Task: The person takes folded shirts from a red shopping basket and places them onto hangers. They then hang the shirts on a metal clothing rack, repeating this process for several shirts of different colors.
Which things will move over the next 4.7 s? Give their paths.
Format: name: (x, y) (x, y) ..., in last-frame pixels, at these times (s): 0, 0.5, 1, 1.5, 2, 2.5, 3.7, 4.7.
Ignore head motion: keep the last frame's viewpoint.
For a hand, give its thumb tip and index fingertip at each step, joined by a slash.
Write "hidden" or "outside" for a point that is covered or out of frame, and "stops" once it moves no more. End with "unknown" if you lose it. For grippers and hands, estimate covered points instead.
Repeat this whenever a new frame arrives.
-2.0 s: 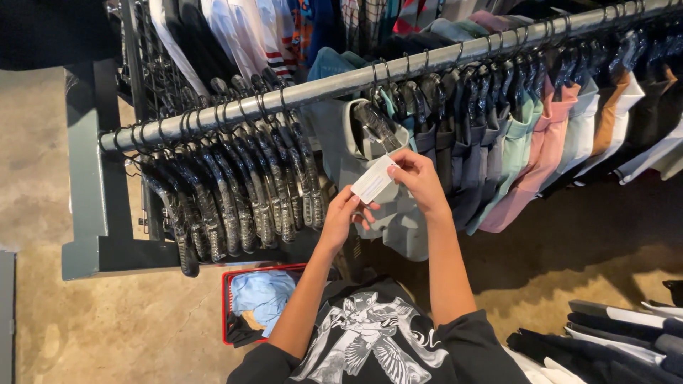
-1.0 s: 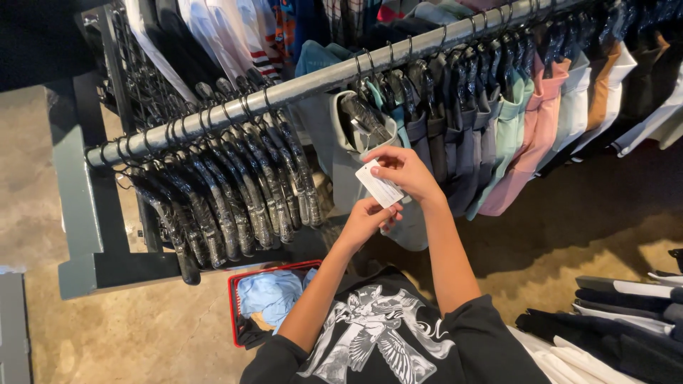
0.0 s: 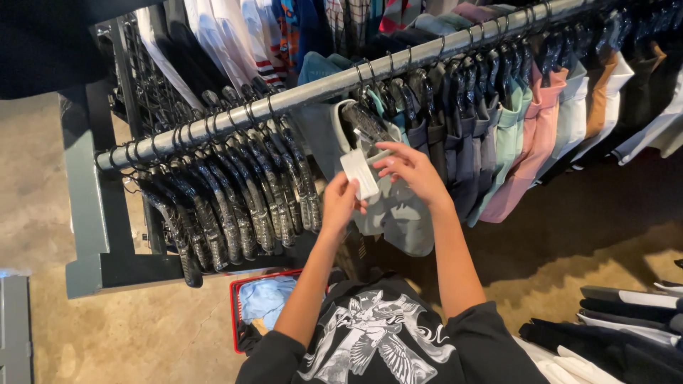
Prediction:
grey-green polo shirt: (379, 197) (381, 187) (347, 158) (335, 157) (349, 145) (334, 178) hidden (314, 207)
light blue polo shirt: (267, 300) (267, 300) (267, 300) (267, 300) (267, 300) (267, 300) (261, 325) outside
left hand: (357, 181)/(366, 177) (367, 157)/(368, 153) (363, 153)/(343, 129) (339, 147)/(325, 130) (367, 149)/(344, 127) (361, 235)/(344, 216) (315, 339)/(313, 347) outside
right hand: (388, 162)/(378, 146) (404, 157)/(398, 143) (352, 194)/(365, 175) (360, 190)/(367, 170) (365, 198)/(364, 180) (368, 214)/(365, 182) (316, 277)/(315, 277) (201, 366)/(189, 369)

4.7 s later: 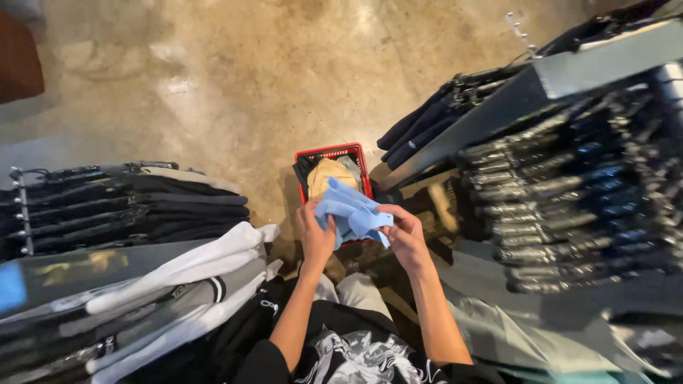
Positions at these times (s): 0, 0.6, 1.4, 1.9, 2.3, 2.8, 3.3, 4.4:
light blue polo shirt: (350, 213) (375, 327) outside outside outside outside outside outside
black plastic-wrapped hanger: hidden hidden outside outside (597, 326) outside outside outside
left hand: (332, 220)/(318, 199) (353, 272)/(336, 244) (366, 262)/(368, 237) outside/(433, 375) (391, 382)/(407, 363) (402, 358)/(395, 342) (429, 325)/(419, 317) outside
right hand: (386, 225)/(378, 210) (430, 306)/(444, 310) outside (468, 382)/(484, 380) (522, 299)/(541, 304) (582, 376)/(598, 372) outside outside

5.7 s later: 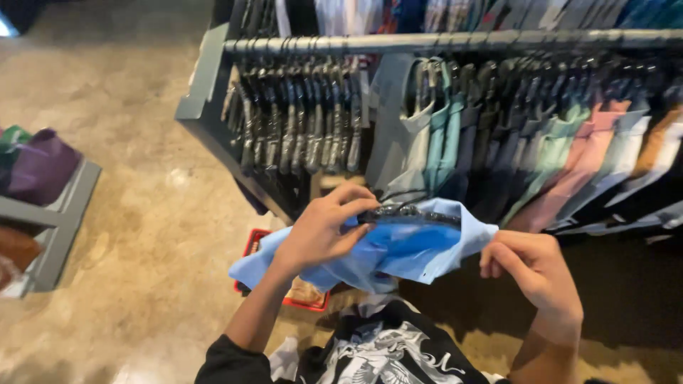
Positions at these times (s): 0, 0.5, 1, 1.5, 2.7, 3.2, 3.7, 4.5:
light blue polo shirt: (384, 251) (438, 204) (452, 152) (401, 142) (397, 149) (404, 145) (399, 146) (422, 143)
black plastic-wrapped hanger: (406, 213) (467, 155) (502, 93) (416, 46) (409, 73) (406, 72) (400, 77) (391, 75)
left hand: (361, 223)/(370, 200) (430, 170)/(448, 150) (406, 68)/(423, 55) (380, 99)/(396, 66) (383, 110)/(389, 102) (379, 114)/(379, 108) (380, 115)/(383, 107) (385, 124)/(382, 121)
right hand: (493, 248)/(490, 264) (490, 240)/(482, 220) (492, 214)/(501, 202) (415, 108)/(421, 102) (404, 116)/(416, 122) (418, 117)/(430, 116) (415, 123)/(428, 120) (394, 133)/(403, 127)

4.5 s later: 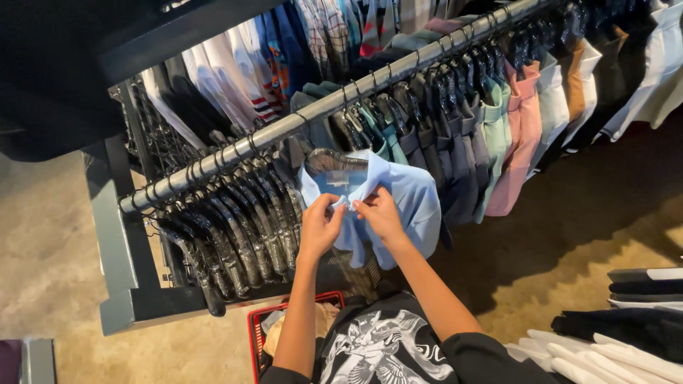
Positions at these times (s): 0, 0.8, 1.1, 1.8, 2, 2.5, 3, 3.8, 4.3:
light blue polo shirt: (390, 203) (389, 204) (386, 202) (387, 201) (385, 200) (364, 203) (348, 201) (314, 236) (314, 236)
black plastic-wrapped hanger: (333, 161) (333, 161) (333, 161) (333, 161) (333, 161) (333, 161) (327, 143) (304, 182) (304, 182)
left hand: (344, 206)/(339, 203) (348, 211)/(338, 211) (346, 213)/(338, 212) (345, 219)/(342, 210) (345, 214)/(341, 209) (328, 205)/(328, 193) (358, 180)/(333, 160) (344, 264)/(344, 257) outside
right hand: (356, 200)/(361, 187) (351, 214)/(359, 203) (356, 214)/(355, 205) (348, 214)/(355, 203) (348, 215)/(366, 217) (360, 218)/(368, 219) (373, 223)/(373, 200) (347, 307)/(339, 296) (320, 358)/(314, 352)

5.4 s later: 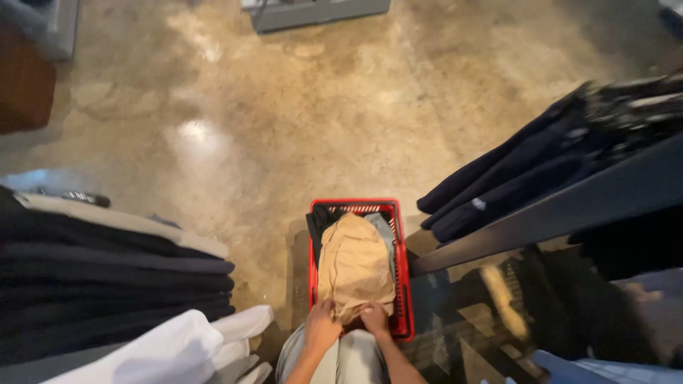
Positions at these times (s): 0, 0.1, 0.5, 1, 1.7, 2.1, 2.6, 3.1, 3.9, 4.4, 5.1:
beige polo shirt: (354, 267) (355, 268) (339, 263) (393, 340) outside outside outside outside outside outside hidden
left hand: (336, 317)/(334, 304) (336, 323)/(329, 295) (367, 287)/(367, 258) (385, 314)/(399, 265) unknown
right hand: (361, 310)/(360, 307) (363, 309)/(366, 306) (377, 306)/(377, 270) (484, 364)/(463, 338) unknown

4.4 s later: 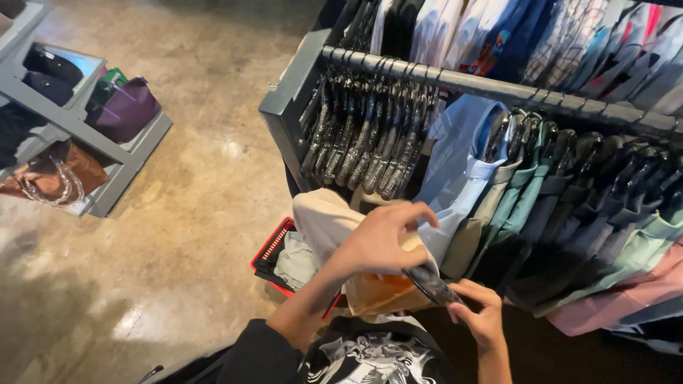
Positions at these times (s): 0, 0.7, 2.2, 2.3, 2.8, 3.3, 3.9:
beige polo shirt: (357, 251) (364, 278) (470, 282) (480, 266) (457, 271) (433, 270) (445, 282)
black plastic-wrapped hanger: (422, 275) (424, 232) (467, 249) (473, 251) (466, 256) (455, 270) (482, 252)
left hand: (419, 246)/(427, 218) (377, 253)/(401, 221) (420, 264)/(439, 241) (410, 264)/(439, 239) (404, 269)/(439, 243) (418, 285)/(447, 266) (422, 230)/(429, 209)
right hand: (448, 305)/(447, 289) (480, 259)/(467, 254) (522, 296)/(523, 282) (538, 297)/(564, 252) (505, 318)/(499, 264) (456, 309)/(473, 272) (487, 310)/(503, 301)

